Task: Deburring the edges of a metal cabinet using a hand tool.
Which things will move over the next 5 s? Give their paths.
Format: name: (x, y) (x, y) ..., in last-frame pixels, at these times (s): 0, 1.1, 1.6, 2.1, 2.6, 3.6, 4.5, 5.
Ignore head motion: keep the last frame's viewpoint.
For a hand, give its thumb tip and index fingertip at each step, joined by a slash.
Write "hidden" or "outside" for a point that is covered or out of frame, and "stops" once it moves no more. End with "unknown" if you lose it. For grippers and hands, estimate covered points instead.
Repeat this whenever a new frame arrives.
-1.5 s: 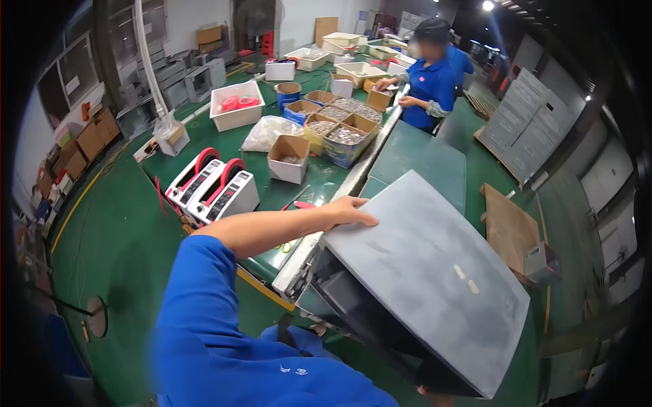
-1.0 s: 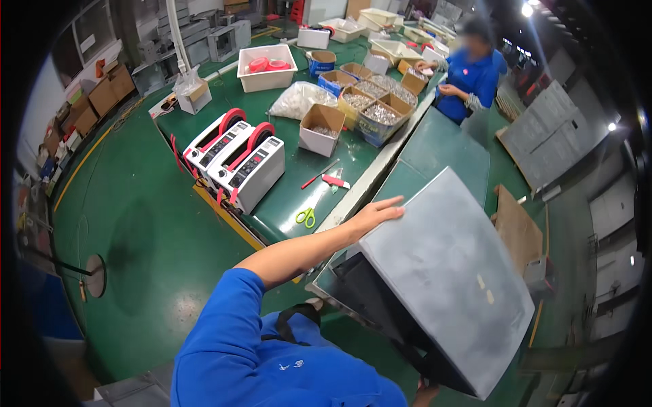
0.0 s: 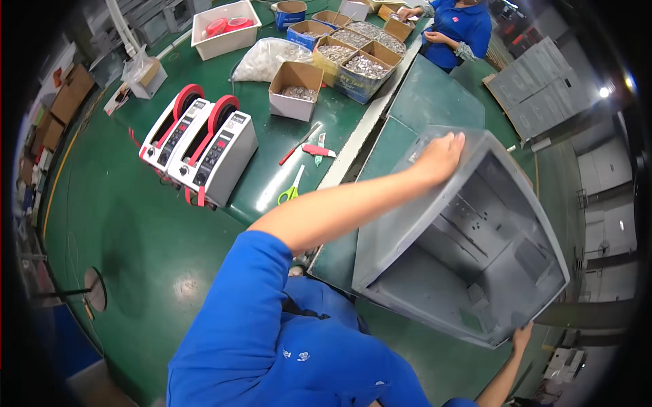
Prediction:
gray metal cabinet: (461, 239) (428, 202) (417, 213) (417, 217) (423, 222) (423, 231) stops
pink utility knife: (318, 151) (318, 151) (318, 151) (318, 151) (318, 151) (354, 193) stops
left hand: (459, 137)/(455, 139) (368, 245)/(364, 217) (348, 298)/(362, 261) (296, 169)/(294, 157) (301, 147)/(299, 137) (354, 197)/(348, 196) stops
right hand: (519, 329)/(531, 319) (462, 257)/(470, 261) (468, 283)/(466, 296) (473, 273)/(461, 272) (474, 278)/(464, 278) (472, 281)/(465, 281) stops

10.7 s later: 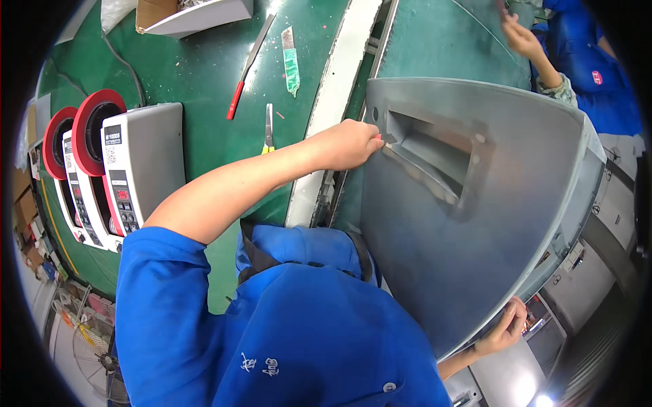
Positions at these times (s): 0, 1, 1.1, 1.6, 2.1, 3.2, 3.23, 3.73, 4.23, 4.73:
pink utility knife: (379, 138) (383, 133) (381, 139) (377, 140) (385, 149) (385, 150) (386, 149) (385, 147) (379, 146) (387, 147)
left hand: (383, 141)/(369, 143) (386, 141)/(371, 141) (384, 142)/(371, 144) (373, 140)/(363, 139) (365, 157)/(362, 151) (358, 159)/(361, 152) (358, 159)/(361, 151) (375, 160)/(367, 152) (377, 153)/(361, 147) (356, 154)/(362, 145)

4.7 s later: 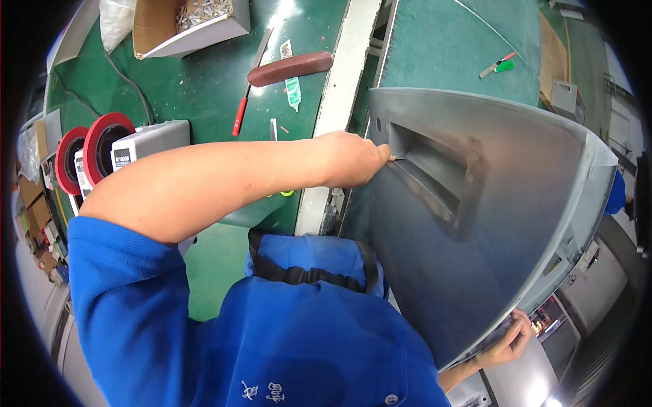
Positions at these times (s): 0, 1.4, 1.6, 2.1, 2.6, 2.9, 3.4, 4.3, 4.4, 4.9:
pink utility knife: (391, 159) (389, 160) (390, 157) (387, 156) (377, 130) (382, 150) (384, 152) (378, 143) (379, 154) (381, 153)
left hand: (360, 167)/(366, 157) (363, 167)/(365, 158) (362, 164)/(366, 155) (363, 161)/(364, 153) (379, 140)/(365, 133) (384, 157)/(368, 150) (382, 157)/(366, 158) (380, 150)/(365, 151) (380, 159)/(365, 161) (381, 159)/(368, 160)

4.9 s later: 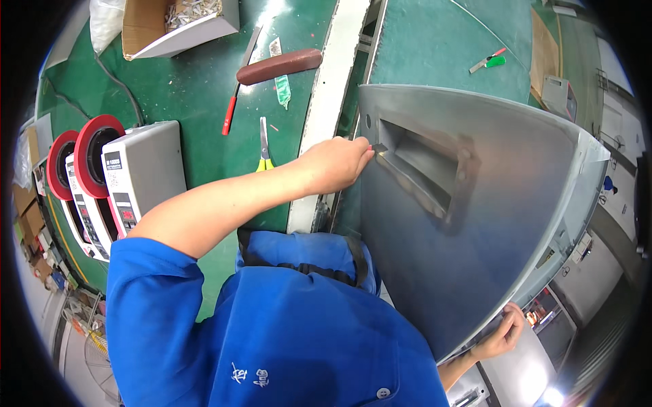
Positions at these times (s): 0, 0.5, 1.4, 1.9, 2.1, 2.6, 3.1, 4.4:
left hand: (371, 155)/(358, 156) (367, 153)/(353, 149) (350, 162)/(353, 155) (359, 167)/(354, 160) (371, 162)/(359, 163) (361, 164)/(352, 162) (354, 160)/(350, 155) (362, 163)/(352, 158)

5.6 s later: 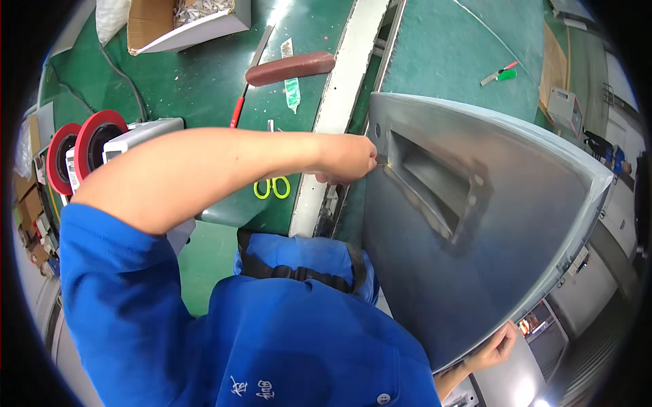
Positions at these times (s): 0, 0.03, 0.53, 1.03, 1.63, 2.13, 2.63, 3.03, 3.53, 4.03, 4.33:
pink utility knife: (377, 164) (377, 164) (378, 164) (380, 146) (386, 166) (378, 166) (388, 155) (388, 166) (381, 169) (375, 149) (384, 149)
left hand: (372, 166)/(355, 172) (373, 165)/(356, 174) (376, 165)/(359, 176) (381, 158)/(369, 154) (366, 174)/(360, 168) (374, 175)/(361, 170) (376, 166)/(363, 161) (373, 174)/(364, 169) (371, 173)/(360, 170) (373, 156)/(356, 151) (386, 156)/(371, 154)

